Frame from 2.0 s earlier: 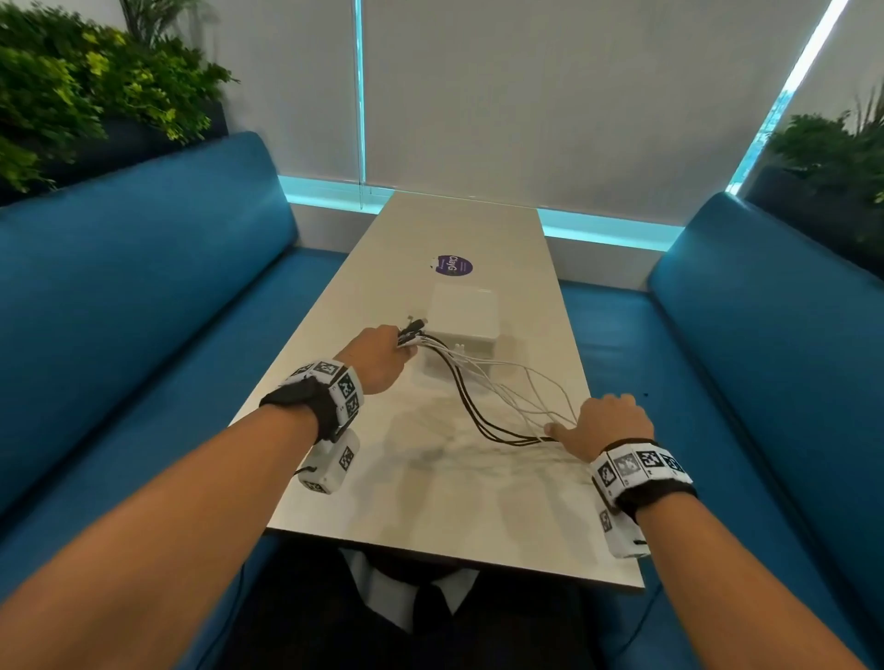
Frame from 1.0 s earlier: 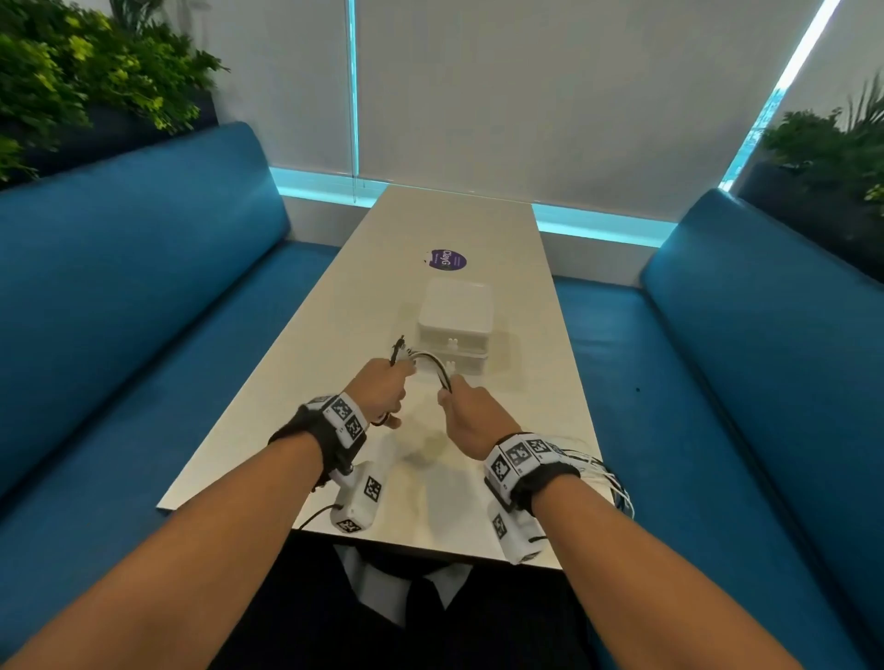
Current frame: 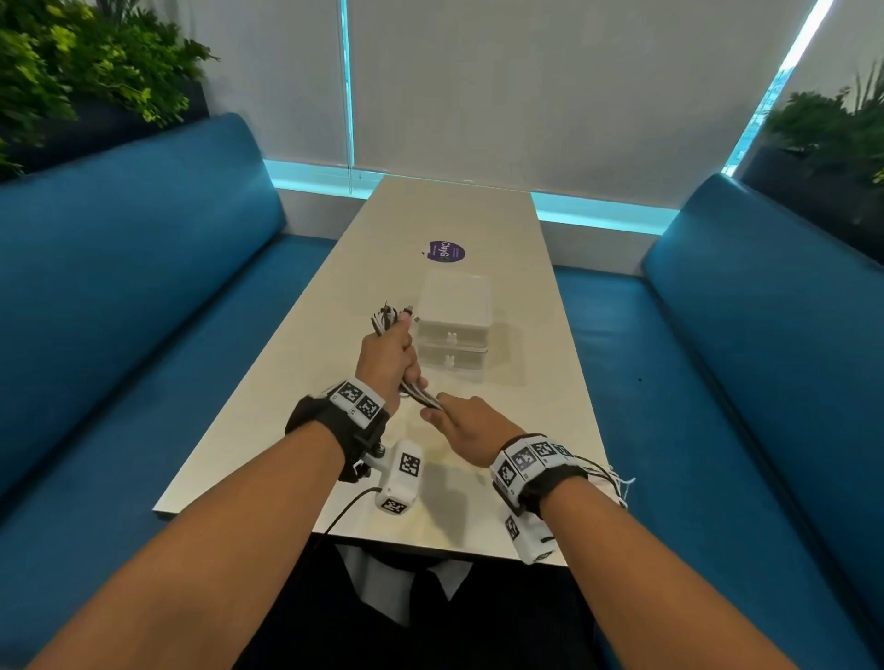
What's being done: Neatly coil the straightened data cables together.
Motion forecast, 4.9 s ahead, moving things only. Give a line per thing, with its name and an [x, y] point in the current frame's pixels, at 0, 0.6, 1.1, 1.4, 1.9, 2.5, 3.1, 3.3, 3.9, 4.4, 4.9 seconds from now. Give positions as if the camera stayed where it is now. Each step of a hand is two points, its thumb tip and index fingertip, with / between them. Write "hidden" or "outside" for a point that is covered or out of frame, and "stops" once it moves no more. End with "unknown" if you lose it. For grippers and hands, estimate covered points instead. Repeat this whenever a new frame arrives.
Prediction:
bundle of black and white data cables: [410, 380] [409, 409] [440, 401] [442, 411] [440, 372] [453, 371] [452, 387] [456, 383] [430, 350] [430, 346] [416, 362]
left hand: [409, 317]/[409, 343] [424, 362]/[402, 387] [425, 423]/[418, 413] [417, 416]/[413, 405] [387, 364]/[375, 363] [391, 366]/[378, 366] [371, 368]/[358, 370] [386, 367]/[376, 368] [421, 356]/[413, 365] [463, 353]/[425, 378] [424, 315]/[425, 347]
right hand: [423, 411]/[441, 425] [455, 428]/[481, 441] [463, 409]/[488, 425] [460, 415]/[481, 428] [521, 422]/[533, 415] [516, 428]/[564, 442] [527, 444]/[579, 437] [524, 407]/[526, 404] [464, 389]/[469, 393] [450, 388]/[453, 380] [435, 416]/[438, 409]

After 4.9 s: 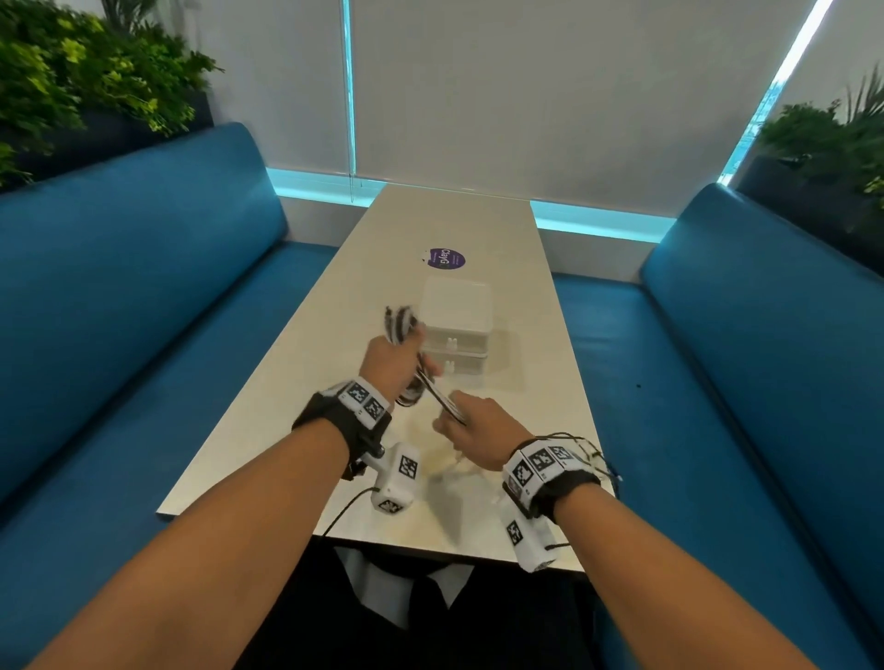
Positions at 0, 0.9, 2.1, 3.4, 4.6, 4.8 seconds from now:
bundle of black and white data cables: [417, 366] [461, 397] [430, 383] [444, 382] [444, 395] [446, 401]
left hand: [425, 321]/[426, 351] [484, 429]/[459, 412] [432, 394]/[413, 406] [455, 399]/[439, 402] [464, 416]/[461, 415] [471, 425]/[464, 422]
right hand: [436, 420]/[439, 413] [476, 411]/[486, 412] [494, 427]/[500, 433] [449, 401]/[457, 410] [438, 428]/[448, 371] [443, 440]/[457, 377]

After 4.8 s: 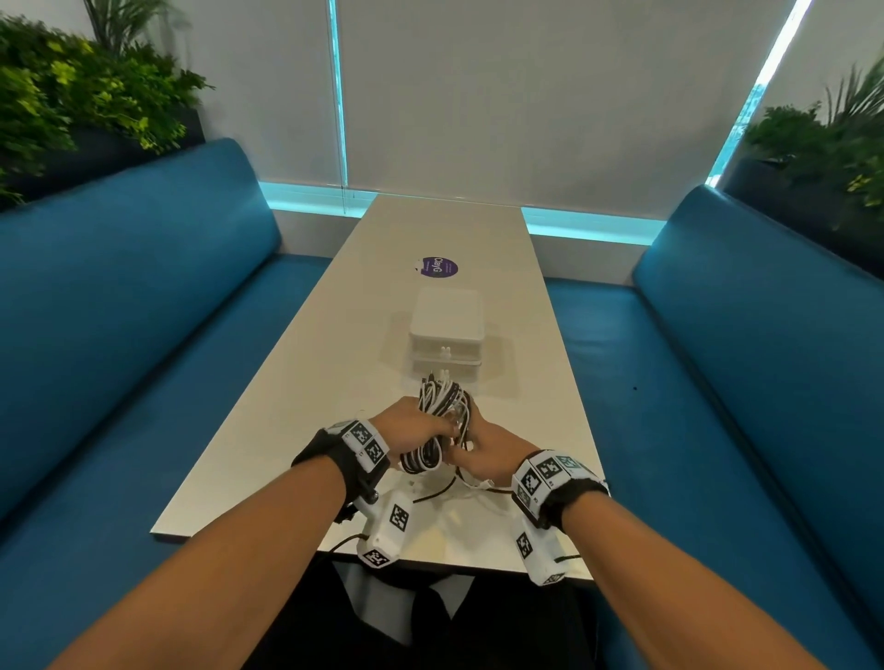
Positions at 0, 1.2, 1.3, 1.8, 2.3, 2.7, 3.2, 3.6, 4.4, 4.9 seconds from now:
bundle of black and white data cables: [439, 410] [431, 378] [449, 385] [463, 421] [462, 418] [452, 402] [450, 408] [455, 401] [423, 395] [433, 395]
left hand: [465, 434]/[458, 431] [447, 398]/[437, 402] [456, 412]/[446, 411] [445, 455]/[450, 439] [458, 450]/[450, 421] [427, 416]/[434, 404] [442, 434]/[445, 428] [457, 424]/[451, 420] [462, 404]/[445, 406] [461, 409]/[449, 408]
right hand: [438, 450]/[451, 386] [436, 451]/[462, 468] [432, 458]/[456, 465] [451, 469]/[447, 447] [451, 456]/[452, 446] [458, 437]/[450, 427] [467, 417]/[472, 403] [463, 418]/[465, 396] [452, 421]/[432, 418] [438, 429]/[440, 427]

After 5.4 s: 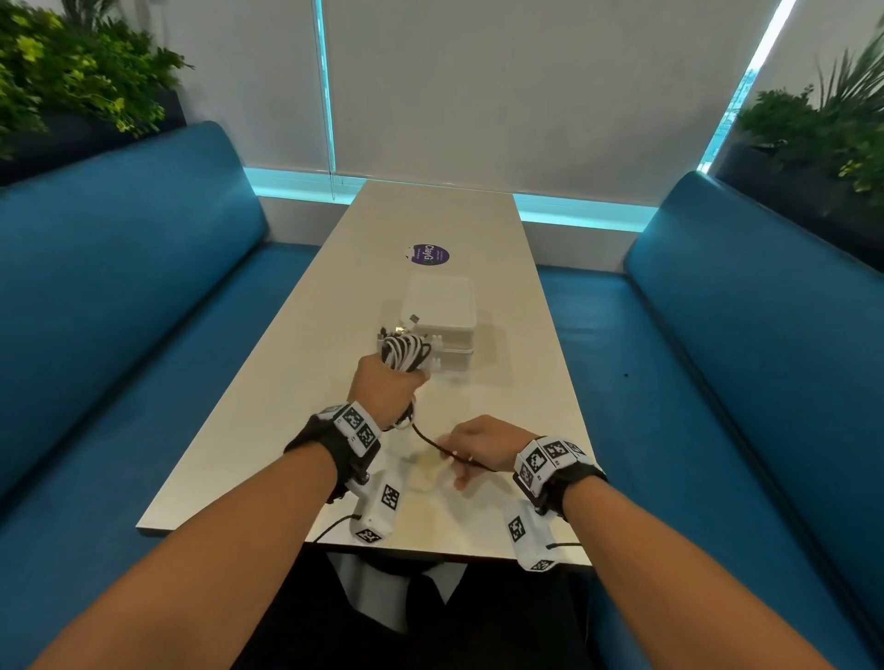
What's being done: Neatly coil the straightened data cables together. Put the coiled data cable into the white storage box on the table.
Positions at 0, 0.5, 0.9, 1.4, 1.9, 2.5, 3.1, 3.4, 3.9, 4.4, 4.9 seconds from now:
bundle of black and white data cables: [405, 356] [440, 421] [445, 447] [465, 475] [430, 431] [439, 406] [435, 401] [438, 404] [430, 379] [423, 333] [415, 335]
clear plastic drawer: [445, 361] [445, 361] [445, 361] [445, 361] [445, 361] [445, 361] [445, 361] [445, 361] [445, 361] [445, 361] [424, 375]
left hand: [426, 372]/[420, 371] [442, 459]/[439, 446] [418, 439]/[430, 427] [438, 448]/[452, 427] [409, 439]/[415, 434] [393, 424]/[401, 409] [412, 405]/[415, 409] [415, 412]/[420, 416] [422, 398]/[423, 382] [402, 394]/[407, 379] [447, 403]/[416, 404]
right hand: [438, 434]/[444, 461] [461, 421]/[459, 410] [451, 379]/[450, 416] [433, 491]/[448, 474] [432, 457]/[431, 439] [405, 453]/[434, 436] [434, 409]/[444, 410] [438, 410]/[445, 407] [448, 382]/[442, 377] [440, 347]/[436, 341] [431, 354]/[433, 346]

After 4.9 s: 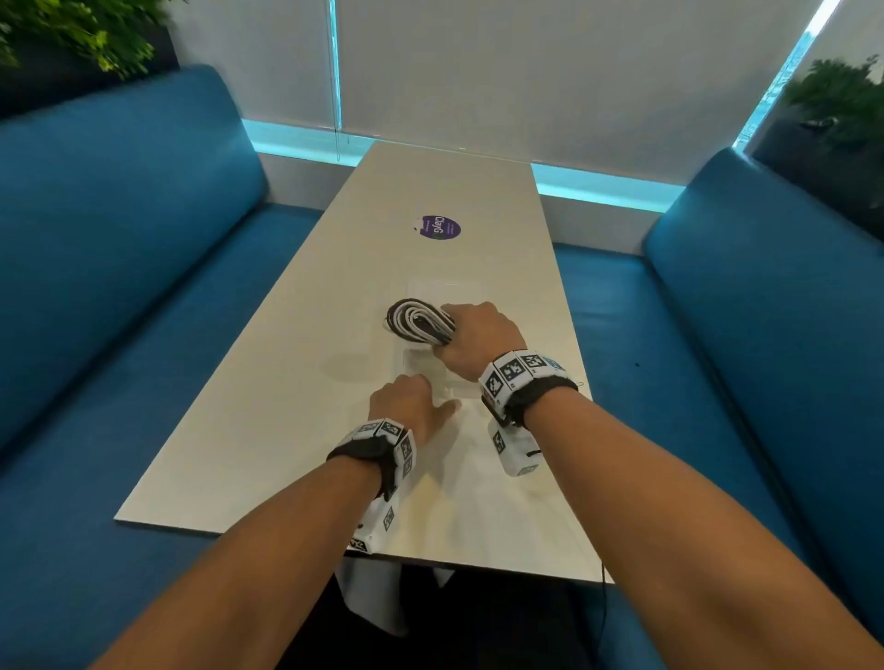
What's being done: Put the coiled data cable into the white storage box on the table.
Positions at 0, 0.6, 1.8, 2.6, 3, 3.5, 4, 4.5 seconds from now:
bundle of black and white data cables: [423, 323] [425, 319] [438, 409] [430, 402] [425, 400] [441, 406] stops
white storage box: [443, 298] [443, 298] [453, 331] [450, 330] stops
clear plastic drawer: [432, 373] [429, 376] [439, 442] [439, 442] [439, 442] [439, 442] [439, 442] [451, 423]
left hand: [454, 397]/[419, 395] [439, 396]/[410, 417] [420, 376]/[426, 327] [410, 388]/[421, 330] [411, 386]/[419, 330] [410, 391]/[415, 330] [425, 357]/[421, 330] [422, 355]/[416, 310]
right hand: [439, 345]/[442, 336] [436, 344]/[442, 336] [454, 433]/[469, 424] [429, 418]/[438, 411] [440, 400]/[460, 391] [465, 406]/[472, 398] [453, 404]/[464, 387] [458, 384]/[487, 405]

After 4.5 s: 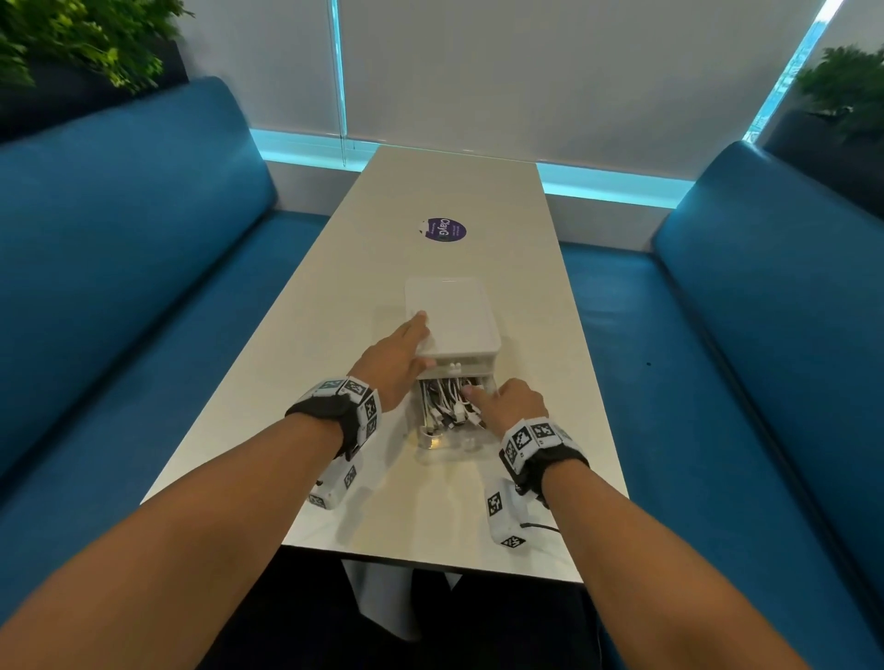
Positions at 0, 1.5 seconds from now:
clear plastic drawer: [454, 426] [445, 392]
left hand: [428, 357]/[421, 313] [412, 386]/[425, 319]
right hand: [465, 386]/[495, 407] [469, 405]/[487, 385]

